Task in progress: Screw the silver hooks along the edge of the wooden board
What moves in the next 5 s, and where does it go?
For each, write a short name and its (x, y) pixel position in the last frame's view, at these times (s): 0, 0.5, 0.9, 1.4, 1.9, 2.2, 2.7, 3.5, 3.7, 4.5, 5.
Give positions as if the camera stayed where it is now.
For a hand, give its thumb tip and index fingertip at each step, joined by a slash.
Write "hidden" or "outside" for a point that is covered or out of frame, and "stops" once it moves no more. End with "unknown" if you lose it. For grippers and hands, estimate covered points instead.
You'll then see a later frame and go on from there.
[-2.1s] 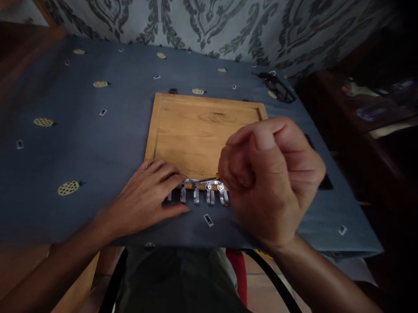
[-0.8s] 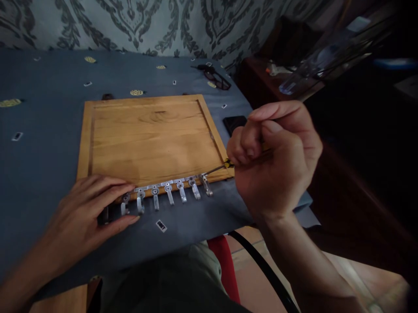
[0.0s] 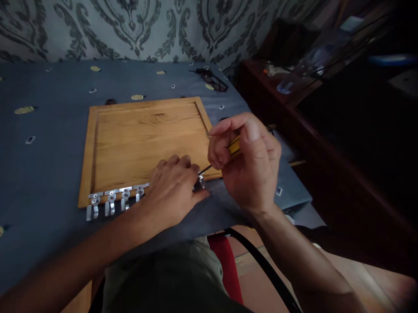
right hand: (246, 111)/(213, 138) (240, 131)/(213, 151) (231, 132)/(213, 156) (238, 135)/(221, 159) unknown

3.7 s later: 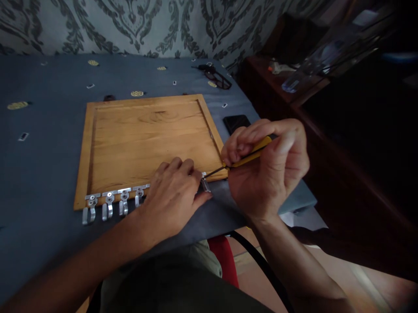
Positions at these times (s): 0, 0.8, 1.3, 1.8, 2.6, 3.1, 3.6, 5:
right hand: (276, 126)/(246, 151) (268, 129)/(248, 153) (293, 131)/(238, 141) (277, 136)/(250, 150) (276, 138)/(245, 148) (264, 145)/(254, 155) (274, 142)/(252, 152) (260, 144)/(247, 153)

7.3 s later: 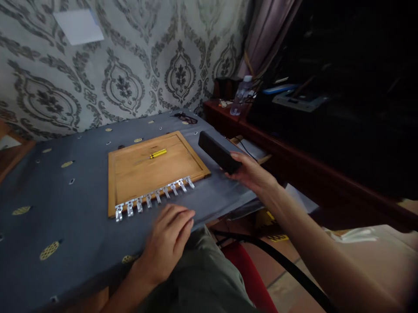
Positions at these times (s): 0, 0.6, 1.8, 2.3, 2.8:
black smartphone: (219, 153) (154, 245) (187, 256) (155, 244) (146, 180)
left hand: (188, 219)/(196, 217) (117, 241)/(170, 212) unknown
right hand: (227, 154)/(229, 153) (161, 291)/(173, 237) (194, 235)/(169, 242) (162, 222)/(132, 236) (145, 160)/(124, 177)

